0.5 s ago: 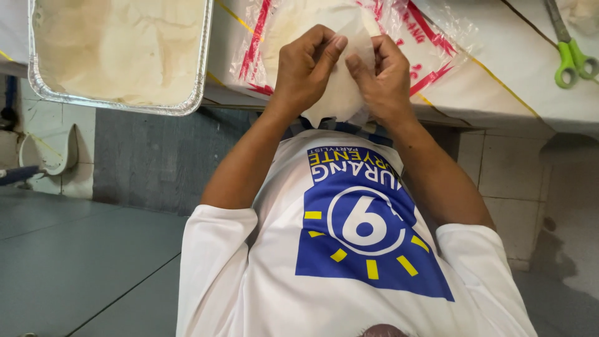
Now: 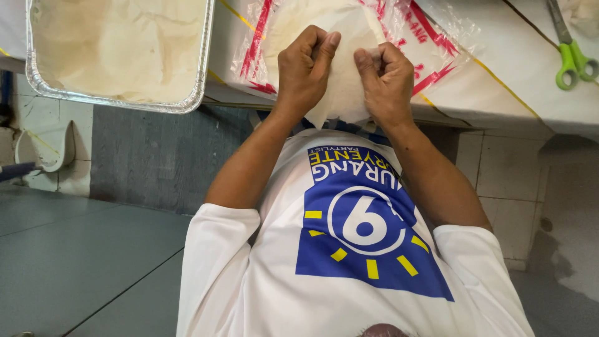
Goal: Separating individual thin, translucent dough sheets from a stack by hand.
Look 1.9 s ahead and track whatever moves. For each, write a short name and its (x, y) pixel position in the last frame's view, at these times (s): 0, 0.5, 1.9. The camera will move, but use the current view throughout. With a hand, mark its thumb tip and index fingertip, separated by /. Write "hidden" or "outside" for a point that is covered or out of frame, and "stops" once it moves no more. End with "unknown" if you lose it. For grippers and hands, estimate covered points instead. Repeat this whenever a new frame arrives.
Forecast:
left hand: (337, 36)/(327, 56) (330, 40)/(324, 58) (325, 35)/(319, 42)
right hand: (358, 51)/(368, 72) (359, 51)/(372, 70) (353, 42)/(355, 52)

